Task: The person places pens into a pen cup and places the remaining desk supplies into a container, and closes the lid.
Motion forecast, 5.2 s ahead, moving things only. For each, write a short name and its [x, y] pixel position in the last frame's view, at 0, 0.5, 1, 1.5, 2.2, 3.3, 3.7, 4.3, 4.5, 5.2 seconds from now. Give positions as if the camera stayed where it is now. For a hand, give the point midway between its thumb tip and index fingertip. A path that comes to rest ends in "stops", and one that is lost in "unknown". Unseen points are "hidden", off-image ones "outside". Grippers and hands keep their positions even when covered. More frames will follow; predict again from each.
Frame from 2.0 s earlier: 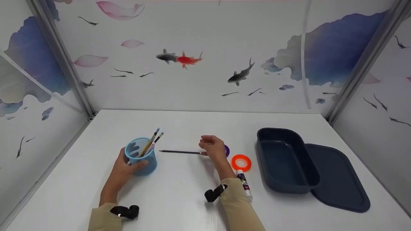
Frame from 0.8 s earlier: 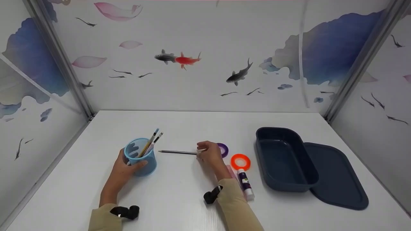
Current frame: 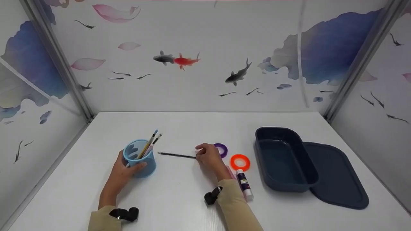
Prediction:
dark pencil: [182, 156] [181, 158] [181, 155] [180, 152] [182, 142] [165, 137] [163, 135] [160, 141] [158, 143] [152, 147]
right hand: [199, 154] [199, 156] [197, 155] [196, 149] [201, 130] [181, 123] [180, 124] [177, 126] [173, 128] [163, 137]

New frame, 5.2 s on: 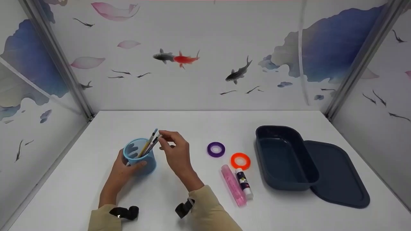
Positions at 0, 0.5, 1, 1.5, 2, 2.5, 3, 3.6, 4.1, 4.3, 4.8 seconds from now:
left hand: [142, 153] [141, 154] [141, 154] [141, 154] [141, 155] [141, 155] [141, 155] [141, 155] [131, 155] [123, 145] [142, 129]
right hand: [163, 135] [164, 136] [172, 127] [211, 122] [251, 119] [287, 118] [303, 122] [311, 136] [312, 150] stops

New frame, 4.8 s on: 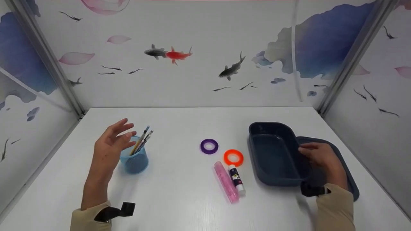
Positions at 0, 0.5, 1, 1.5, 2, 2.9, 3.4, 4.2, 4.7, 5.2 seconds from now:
left hand: [133, 127] [155, 130] [185, 146] [206, 160] [216, 161] [226, 169] [226, 170] stops

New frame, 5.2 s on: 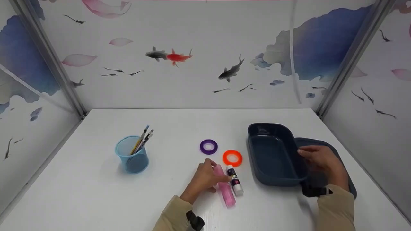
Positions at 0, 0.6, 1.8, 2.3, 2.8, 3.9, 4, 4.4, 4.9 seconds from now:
translucent pink glue tube: [225, 185] [219, 185] [231, 168] [247, 158] [264, 155] [275, 159] [276, 161] [284, 167] [284, 167]
left hand: [226, 172] [223, 172] [234, 155] [249, 146] [267, 145] [275, 149] [275, 149] [275, 142] [255, 145]

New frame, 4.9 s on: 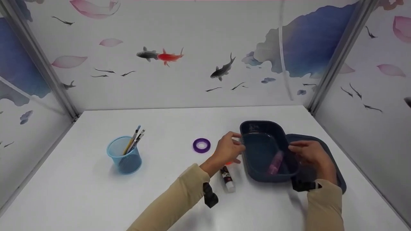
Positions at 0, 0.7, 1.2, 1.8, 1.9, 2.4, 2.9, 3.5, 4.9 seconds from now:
dark glue stick with white ends: [227, 178] [227, 178] [227, 178] [227, 178] [223, 176] [221, 178] [221, 178] [225, 178] [245, 157]
left hand: [247, 142] [230, 150] [221, 158] [226, 163] [227, 164] [228, 169] [227, 170] [233, 168] [248, 147]

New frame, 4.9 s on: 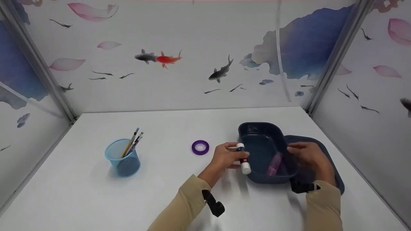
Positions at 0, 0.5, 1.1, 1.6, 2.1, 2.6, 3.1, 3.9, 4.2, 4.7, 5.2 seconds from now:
dark glue stick with white ends: [243, 158] [258, 153] [261, 158] [264, 160] [258, 163] stops
left hand: [247, 149] [260, 143] [264, 149] [264, 150] [258, 147] [245, 144] [231, 146] [226, 144] [225, 146] [227, 152] [229, 156]

